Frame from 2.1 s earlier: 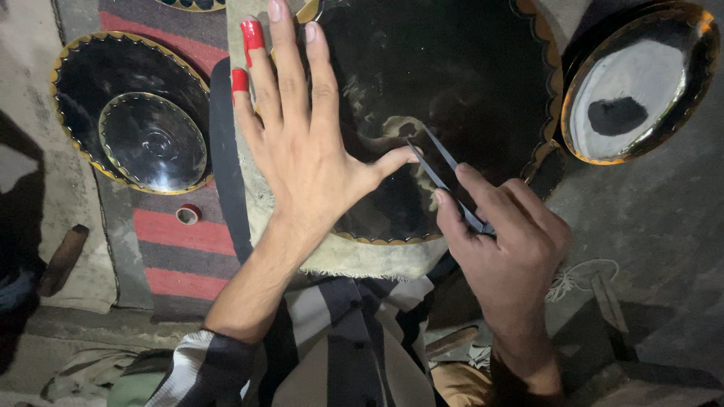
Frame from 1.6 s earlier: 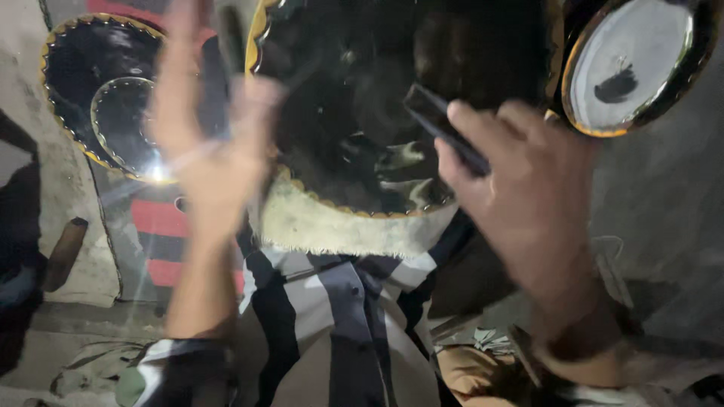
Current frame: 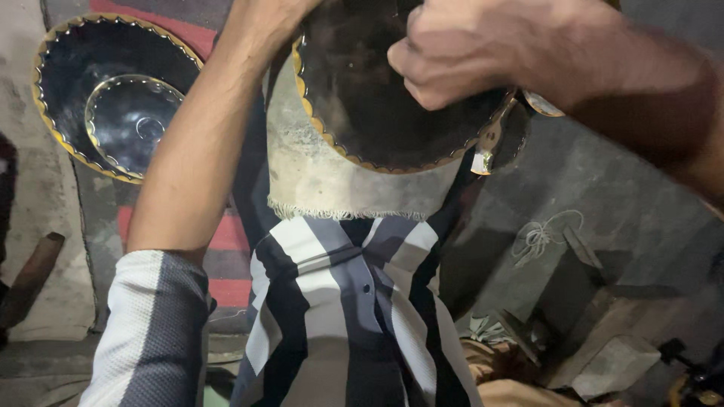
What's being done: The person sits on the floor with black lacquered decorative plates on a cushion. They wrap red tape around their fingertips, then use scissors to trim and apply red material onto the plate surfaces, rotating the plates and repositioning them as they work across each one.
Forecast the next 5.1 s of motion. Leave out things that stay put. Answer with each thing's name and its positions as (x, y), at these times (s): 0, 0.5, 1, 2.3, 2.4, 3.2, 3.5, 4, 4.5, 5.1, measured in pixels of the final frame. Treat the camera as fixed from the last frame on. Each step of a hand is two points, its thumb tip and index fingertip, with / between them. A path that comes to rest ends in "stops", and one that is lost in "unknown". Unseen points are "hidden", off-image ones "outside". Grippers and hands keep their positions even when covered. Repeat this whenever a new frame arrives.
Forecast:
large black plate with gold scalloped rim: hidden hidden hidden hidden (417, 43) (425, 44) (427, 54) (433, 45) stops
metal two-pronged divider (scissor-like tool): hidden (426, 58) (421, 88) (424, 78) (426, 76) (443, 93) (450, 100) (460, 111) (437, 100) (465, 80)
right hand: (463, 32)/(405, 46) (438, 79)/(462, 69) (432, 79)/(437, 89) (424, 103)/(415, 75) (434, 96)/(423, 73) (516, 40)/(524, 36) (539, 49)/(538, 36) (470, 94)/(467, 64) (450, 87)/(439, 50) (451, 82)/(462, 52)

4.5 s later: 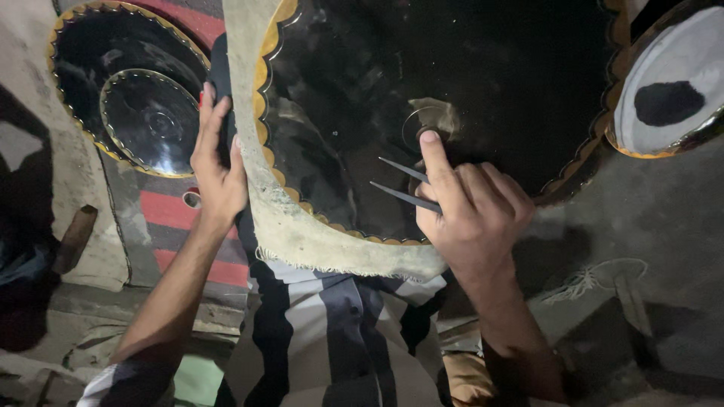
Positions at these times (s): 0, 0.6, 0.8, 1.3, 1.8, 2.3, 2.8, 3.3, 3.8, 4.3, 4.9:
metal two-pronged divider (scissor-like tool): (419, 190) (452, 180) (489, 193) (486, 200) (421, 259) (426, 239) (525, 224) (480, 188) (476, 180) (477, 180) (463, 143)
left hand: (236, 137)/(225, 99) (235, 134)/(225, 101) (228, 121)/(226, 93) (400, 164)/(353, 67) (459, 338)/(432, 267) (499, 253)/(462, 293) (406, 176)/(364, 80) (424, 146)/(339, 6) (420, 151)/(337, 1) (424, 148)/(333, 4) (417, 149)/(330, 1)
right hand: (443, 170)/(428, 133) (437, 175)/(452, 148) (463, 187)/(487, 170) (469, 214)/(506, 186) (418, 262)/(440, 233) (435, 253)/(454, 257) (501, 230)/(542, 217) (470, 196)/(505, 164) (471, 187)/(499, 157) (472, 194)/(502, 163) (480, 190)/(486, 142)

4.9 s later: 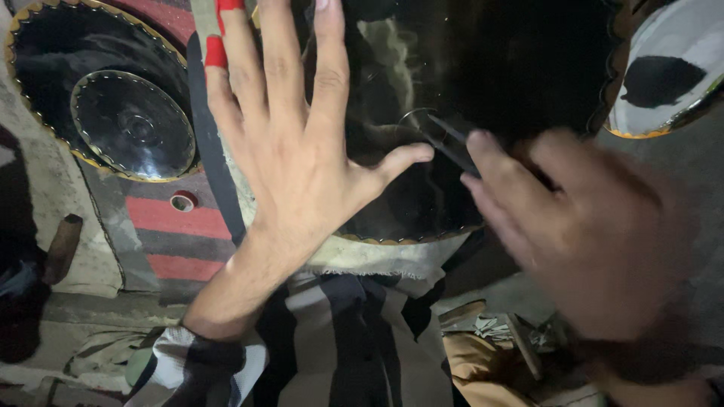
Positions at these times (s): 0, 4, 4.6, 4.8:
large black plate with gold scalloped rim: (436, 107) hidden (408, 110) (398, 131)
metal two-pronged divider (scissor-like tool): (464, 147) (425, 173) stops
right hand: (482, 192)/(487, 146) (423, 196)/(444, 175) (423, 193)/(445, 172) (417, 196)/(444, 186)

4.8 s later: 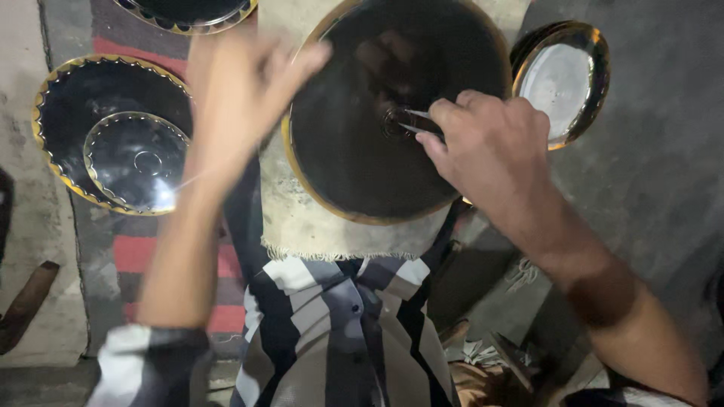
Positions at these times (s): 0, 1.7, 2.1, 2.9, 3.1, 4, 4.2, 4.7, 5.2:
large black plate with gold scalloped rim: (398, 111) (602, 37) (528, 23) (543, 36) stops
small black plate with gold scalloped rim: (141, 162) (141, 162) (152, 158) (415, 106) (414, 105) (416, 102) (416, 102) (416, 97) (396, 105)
metal two-pronged divider (scissor-like tool): (425, 124) hidden (554, 68) (582, 122) (548, 164) (462, 130) (462, 131) (441, 108) hidden
left hand: (328, 59)/(293, 74) (97, 163)/(95, 166) (121, 154)/(114, 170) (374, 100)/(356, 65) (381, 109)/(355, 57) (419, 125)/(377, 23) (418, 125)/(380, 25) (410, 115)/(385, 19) (439, 32)/(420, 17)
right hand: (423, 142)/(443, 127) (692, 56)/(705, 68) (531, 45)/(548, 48) (563, 140)/(566, 137) (533, 160)/(549, 146) (452, 142)/(472, 114) (452, 147)/(472, 115) (463, 136)/(446, 100) (439, 114)/(436, 97)

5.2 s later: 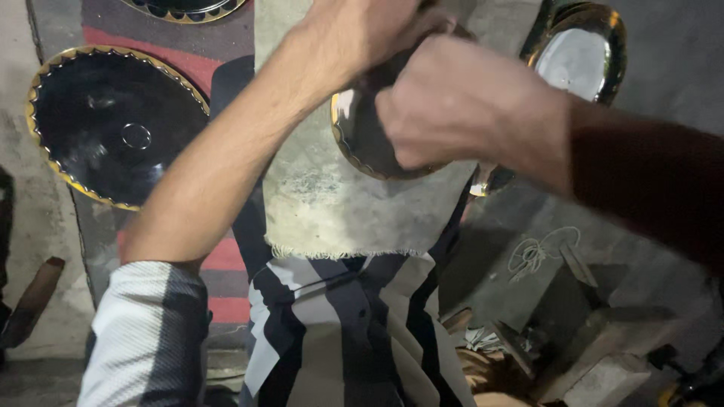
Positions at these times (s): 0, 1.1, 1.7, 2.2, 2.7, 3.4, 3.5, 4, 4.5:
small black plate with gold scalloped rim: (402, 96) (406, 116) (389, 113) (383, 106) (416, 97) (448, 69) (472, 30) outside (503, 4)
medium black plate with gold scalloped rim: (122, 129) (122, 129) (122, 129) (122, 129) (122, 129) (131, 131) (132, 129) (98, 128) (154, 147)
metal two-pronged divider (scissor-like tool): hidden (432, 140) (407, 141) (498, 108) (611, 67) (559, 26) outside outside (546, 153)
left hand: (447, 21)/(427, 5) (409, 150)/(403, 137) (345, 115)/(319, 65) (345, 113)/(327, 67) (423, 180)/(464, 135) (91, 175)/(65, 182) (98, 161)/(92, 159) (20, 153)/(15, 169) (28, 187)/(1, 177)
right hand: (446, 108)/(444, 91) (433, 127)/(430, 121) (411, 166)/(398, 133) (487, 112)/(468, 97) (554, 73)/(591, 43) (527, 37)/(529, 34) (562, 1)/outside outside (557, 132)/(552, 136)

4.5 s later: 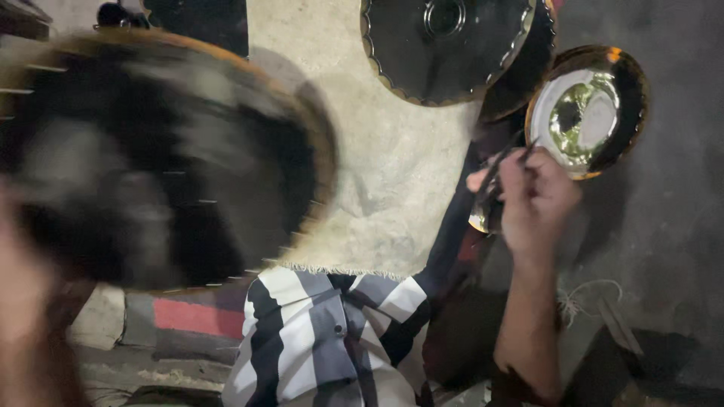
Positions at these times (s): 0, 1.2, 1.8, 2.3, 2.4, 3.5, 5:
medium black plate with gold scalloped rim: (158, 164) (318, 171) (318, 171) (322, 165) (321, 164) (320, 165) hidden
metal two-pronged divider (scissor-like tool): (498, 181) (343, 276) (368, 216) (332, 213) (331, 212) (318, 209) hidden
left hand: (34, 179)/(20, 171) (342, 273)/(342, 264) (305, 202)/(252, 123) (300, 204)/(219, 117) stops
right hand: (507, 160)/(503, 164) (346, 274)/(366, 278) (358, 230)/(374, 198) (328, 223)/(336, 198) (328, 222)/(334, 198) (317, 222)/(324, 197) (285, 211)/(289, 187)

